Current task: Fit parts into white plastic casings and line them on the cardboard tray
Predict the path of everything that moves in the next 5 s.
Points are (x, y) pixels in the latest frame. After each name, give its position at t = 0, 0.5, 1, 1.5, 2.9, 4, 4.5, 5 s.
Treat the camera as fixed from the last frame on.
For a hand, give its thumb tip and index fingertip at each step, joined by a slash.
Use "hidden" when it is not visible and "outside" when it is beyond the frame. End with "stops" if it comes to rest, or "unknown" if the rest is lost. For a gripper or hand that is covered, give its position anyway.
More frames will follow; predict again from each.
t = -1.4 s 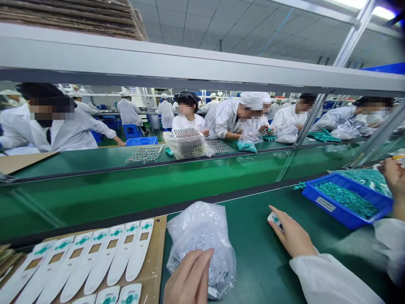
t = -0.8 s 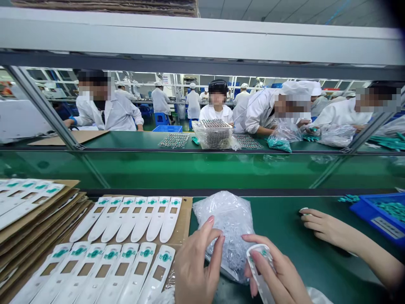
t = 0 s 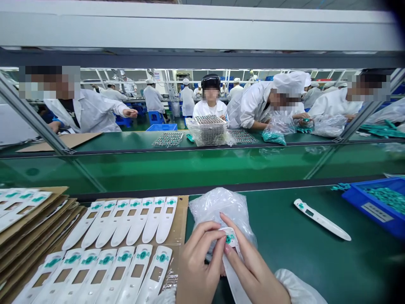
white plastic casing with green buttons: (234, 263) (238, 271) (213, 252) (186, 226) (179, 213) (177, 219) stops
white plastic casing with green buttons: (322, 220) (322, 220) (322, 220) (322, 220) (322, 220) (285, 248) (262, 252) (238, 257)
left hand: (219, 240)/(227, 238) (224, 242)/(229, 237) (202, 225)/(207, 225) (115, 276)/(119, 247) (187, 218)/(181, 204) (222, 226)/(228, 216) (198, 218)/(203, 211) (210, 219)/(204, 199)
right hand: (226, 245)/(221, 217) (233, 240)/(219, 221) (224, 258)/(215, 224) (188, 231)/(178, 212) (289, 225)/(280, 210) (271, 220)/(260, 215) unknown

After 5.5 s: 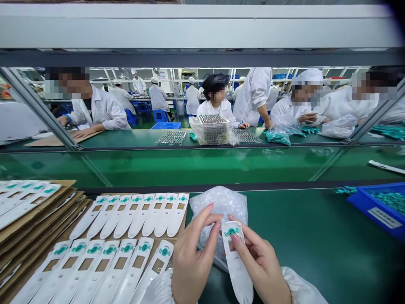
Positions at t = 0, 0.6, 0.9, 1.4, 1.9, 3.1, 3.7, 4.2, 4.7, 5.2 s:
white plastic casing with green buttons: (178, 214) (178, 214) (178, 214) (178, 214) (178, 214) (178, 214) (179, 212) (180, 211) (172, 224) (172, 224)
white plastic casing with green buttons: (237, 261) (236, 260) (237, 266) (239, 266) (236, 268) (162, 303) (164, 297) (167, 288) (160, 303) (160, 303)
cardboard tray lined with casings: (120, 245) (120, 245) (120, 245) (120, 245) (120, 245) (120, 245) (120, 245) (120, 245) (120, 245) (125, 271)
left hand: (213, 225)/(215, 209) (220, 233)/(234, 224) (224, 232)/(233, 233) (225, 232)/(235, 228) (228, 231)/(228, 229) outside/(159, 290) (179, 300)/(160, 262) (176, 290)/(157, 259) (111, 253)/(96, 234) outside
right hand: (231, 237)/(223, 220) (230, 237)/(223, 219) (230, 238)/(222, 219) (231, 236)/(223, 219) (233, 240)/(226, 216) (172, 253)/(174, 233) (160, 228)/(158, 207) (155, 234)/(154, 215) (152, 249)/(156, 219) unknown

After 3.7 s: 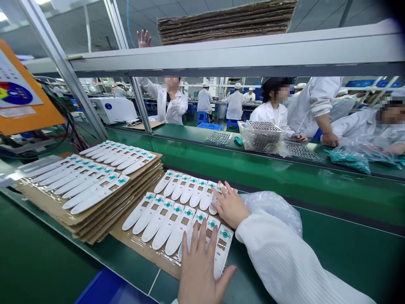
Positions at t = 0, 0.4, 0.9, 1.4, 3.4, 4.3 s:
white plastic casing with green buttons: (228, 198) (228, 197) (228, 203) (228, 203) (253, 187) (147, 157)
white plastic casing with green buttons: (222, 251) (220, 248) (216, 255) (216, 255) (249, 253) (111, 185)
cardboard tray lined with casings: (180, 219) (180, 219) (180, 219) (184, 225) (195, 218) (96, 174)
left hand: (230, 261)/(218, 227) (225, 255)/(211, 225) (183, 206)/(171, 191) (132, 234)/(128, 220) (1, 292)/(30, 247) outside
right hand: (213, 204)/(212, 188) (207, 207)/(206, 193) (215, 214)/(213, 195) unknown

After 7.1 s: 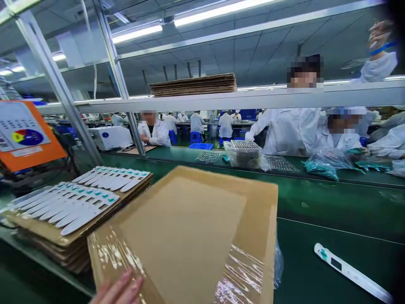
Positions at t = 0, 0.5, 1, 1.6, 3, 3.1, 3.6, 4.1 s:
white plastic casing with green buttons: (351, 273) (351, 273) (351, 273) (318, 263) (257, 277) (254, 278) (250, 282) (248, 288)

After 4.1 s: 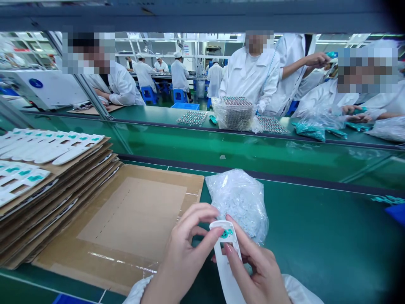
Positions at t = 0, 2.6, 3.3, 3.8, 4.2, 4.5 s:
left hand: (220, 228)/(224, 224) (236, 208)/(245, 205) (229, 211)/(247, 209) (235, 215)/(253, 215) stops
right hand: (225, 245)/(219, 217) outside/(311, 273) outside/(399, 291) (300, 292)/(284, 286) outside outside

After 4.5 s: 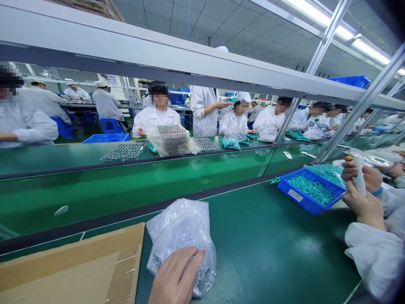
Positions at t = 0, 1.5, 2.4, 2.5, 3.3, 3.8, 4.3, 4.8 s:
right hand: (354, 163)/(353, 176) (301, 247)/(287, 245) (283, 232)/(280, 246) (287, 231)/(285, 246) (326, 231)/(335, 239) (341, 183)/(329, 196) (336, 168)/(335, 177) (283, 220)/(272, 232)

